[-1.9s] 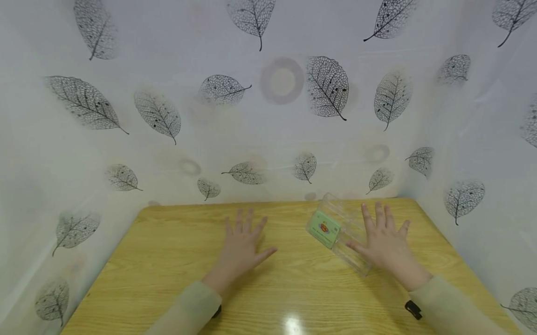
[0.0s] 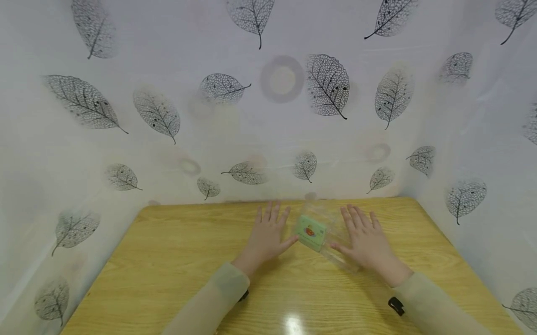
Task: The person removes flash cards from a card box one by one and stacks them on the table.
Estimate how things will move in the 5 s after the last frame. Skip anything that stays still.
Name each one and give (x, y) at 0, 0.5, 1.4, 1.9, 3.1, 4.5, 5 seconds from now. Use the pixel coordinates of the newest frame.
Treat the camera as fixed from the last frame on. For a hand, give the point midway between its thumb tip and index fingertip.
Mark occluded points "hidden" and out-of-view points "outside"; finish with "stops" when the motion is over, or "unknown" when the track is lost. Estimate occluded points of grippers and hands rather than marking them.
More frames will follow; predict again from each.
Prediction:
clear plastic card box: (331, 234) (321, 235) (307, 236) (300, 238) (290, 240) (284, 241) (283, 242)
green flash card with colorful picture: (311, 232) (304, 235) (292, 240) (285, 245) (273, 251) (269, 252) (269, 252)
left hand: (294, 222) (296, 221) (287, 224) (281, 228) (264, 232) unknown
right hand: (337, 225) (329, 228) (316, 228) (308, 230) (303, 229) (294, 237) unknown

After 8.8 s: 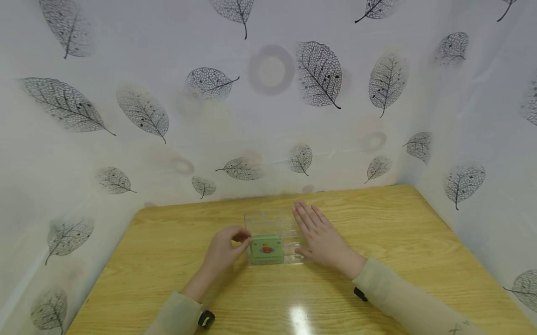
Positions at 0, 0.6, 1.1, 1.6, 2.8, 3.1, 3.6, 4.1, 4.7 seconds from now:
green flash card with colorful picture: (267, 249) (267, 248) (266, 248) (265, 248) (263, 246) (262, 244) (258, 241) (253, 239) (243, 237)
left hand: (250, 240) (251, 242) (251, 241) (250, 241) (247, 235) (245, 234) (242, 231) (237, 229) (226, 228)

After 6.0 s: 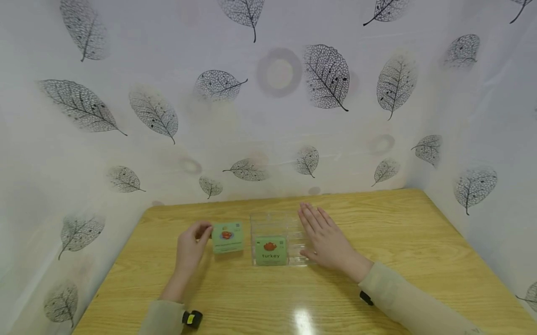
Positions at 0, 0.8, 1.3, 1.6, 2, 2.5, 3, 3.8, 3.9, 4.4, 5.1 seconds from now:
green flash card with colorful picture: (227, 237) (226, 245) (230, 249) (230, 249) (228, 249) (233, 256) stops
left hand: (211, 228) (210, 235) (212, 239) (214, 240) (216, 240) (215, 241) (215, 240) (213, 236) (213, 236) (215, 233) (225, 233)

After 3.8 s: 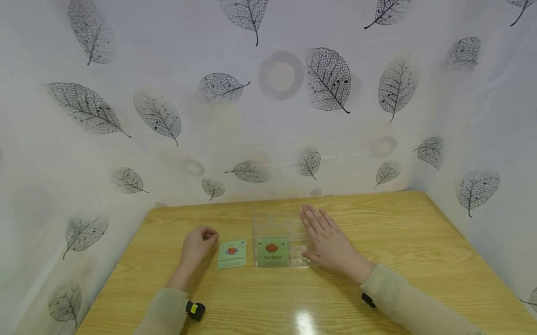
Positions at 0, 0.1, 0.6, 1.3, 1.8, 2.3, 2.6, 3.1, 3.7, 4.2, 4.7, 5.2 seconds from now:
left hand: (216, 237) (216, 237) (218, 234) (227, 234) (234, 236) (241, 238) (245, 239) (251, 240) (254, 241) (255, 242) stops

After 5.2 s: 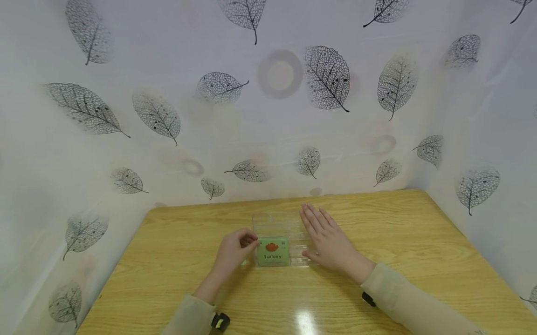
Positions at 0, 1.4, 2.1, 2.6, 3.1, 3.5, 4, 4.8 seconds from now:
green turkey flash card: (273, 251) (272, 250) (270, 249) (269, 248) (269, 246) (269, 245) (267, 244) (264, 244)
left hand: (258, 243) (257, 242) (256, 240) (255, 239) (255, 237) (254, 235) (252, 234) (249, 234)

